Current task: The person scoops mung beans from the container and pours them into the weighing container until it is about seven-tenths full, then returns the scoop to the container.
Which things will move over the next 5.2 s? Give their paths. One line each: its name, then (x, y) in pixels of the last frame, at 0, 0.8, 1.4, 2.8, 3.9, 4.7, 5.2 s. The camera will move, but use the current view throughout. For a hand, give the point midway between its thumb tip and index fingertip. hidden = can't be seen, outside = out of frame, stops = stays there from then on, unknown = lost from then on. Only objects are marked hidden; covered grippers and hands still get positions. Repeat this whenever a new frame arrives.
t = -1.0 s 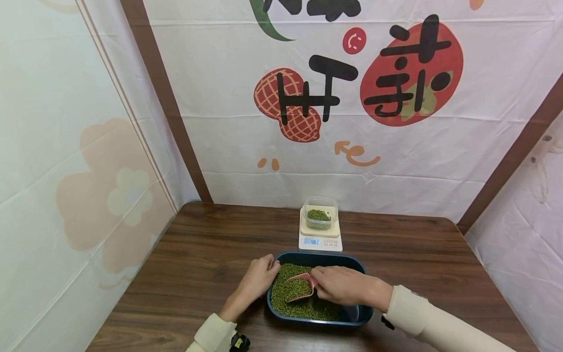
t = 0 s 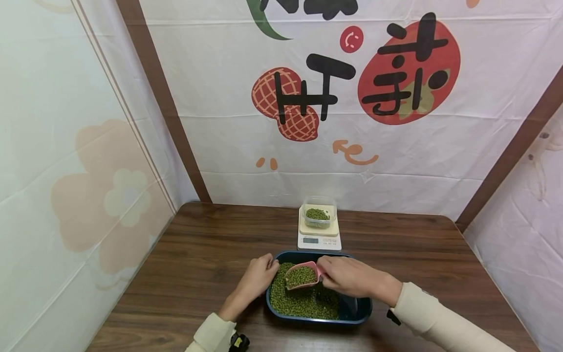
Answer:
pink plastic scoop: (305, 276) (309, 266) (313, 256) (325, 231) (328, 216) (334, 210) (335, 210)
right hand: (311, 275) (315, 267) (319, 257) (331, 237) (332, 221) (336, 215) (335, 215)

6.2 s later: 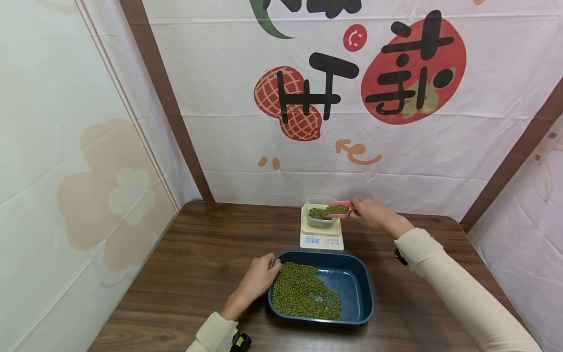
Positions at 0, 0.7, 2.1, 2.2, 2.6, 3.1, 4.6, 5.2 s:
pink plastic scoop: (340, 209) (339, 209) (338, 206) (338, 206) (339, 206) (341, 206) (342, 259) (345, 273)
right hand: (340, 213) (339, 212) (338, 208) (338, 208) (339, 207) (341, 209) (348, 258) (348, 272)

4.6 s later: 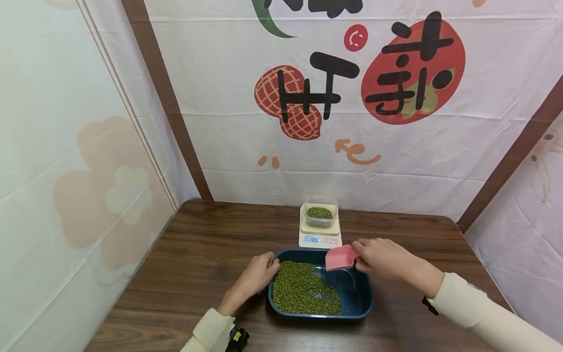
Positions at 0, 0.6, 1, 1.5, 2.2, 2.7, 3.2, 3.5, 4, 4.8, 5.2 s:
pink plastic scoop: (341, 258) (344, 272) (346, 277) (342, 278) (330, 275) (323, 275) (318, 275) (314, 275) (309, 276) (302, 278) (299, 279)
right hand: (348, 257) (347, 271) (347, 276) (342, 276) (330, 273) (323, 273) (317, 273) (314, 273) (309, 274) (302, 276) (297, 278)

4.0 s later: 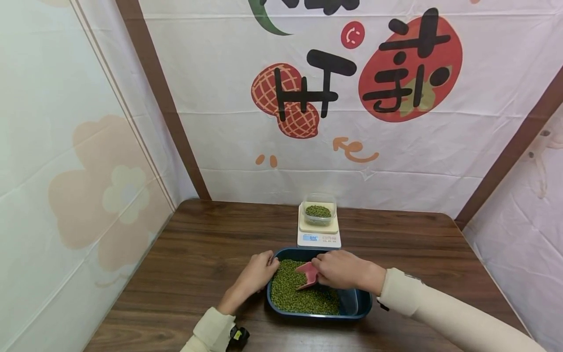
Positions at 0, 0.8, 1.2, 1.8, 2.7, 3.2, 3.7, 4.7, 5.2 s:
pink plastic scoop: (308, 275) (301, 277) (298, 278) (296, 279) (296, 279) (294, 280) (294, 279) (298, 273) (302, 268)
right hand: (307, 273) (301, 275) (295, 277) (295, 280) (295, 280) (295, 278) (299, 277) (306, 272) (310, 268)

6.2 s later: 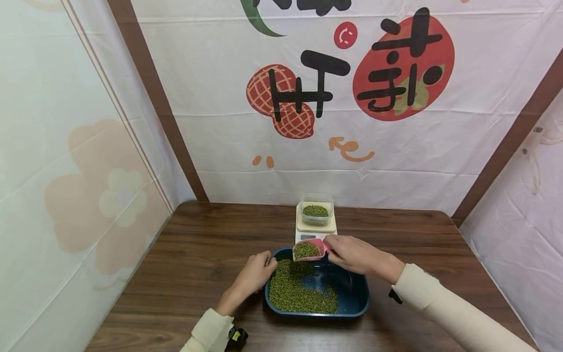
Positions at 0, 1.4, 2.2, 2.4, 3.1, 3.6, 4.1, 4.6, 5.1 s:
pink plastic scoop: (310, 250) (318, 222) (322, 211) (322, 210) (328, 207) (330, 204) (333, 202) stops
right hand: (317, 252) (322, 227) (323, 213) (325, 212) (330, 209) (331, 206) (334, 204) (335, 202) (336, 201)

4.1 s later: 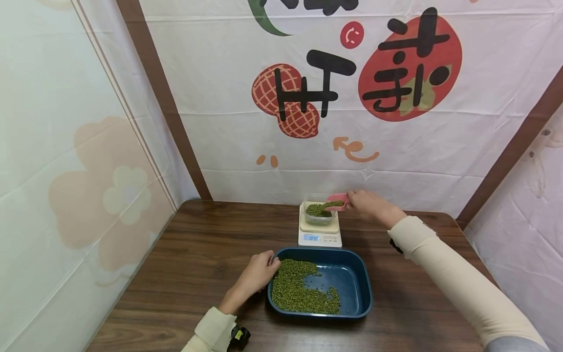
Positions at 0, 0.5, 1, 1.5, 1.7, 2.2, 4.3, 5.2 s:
pink plastic scoop: (337, 202) (339, 201) (339, 199) (339, 198) (340, 197) (341, 207) (338, 261) (336, 265)
right hand: (337, 204) (339, 202) (340, 201) (341, 199) (341, 199) (342, 209) (341, 260) (335, 262)

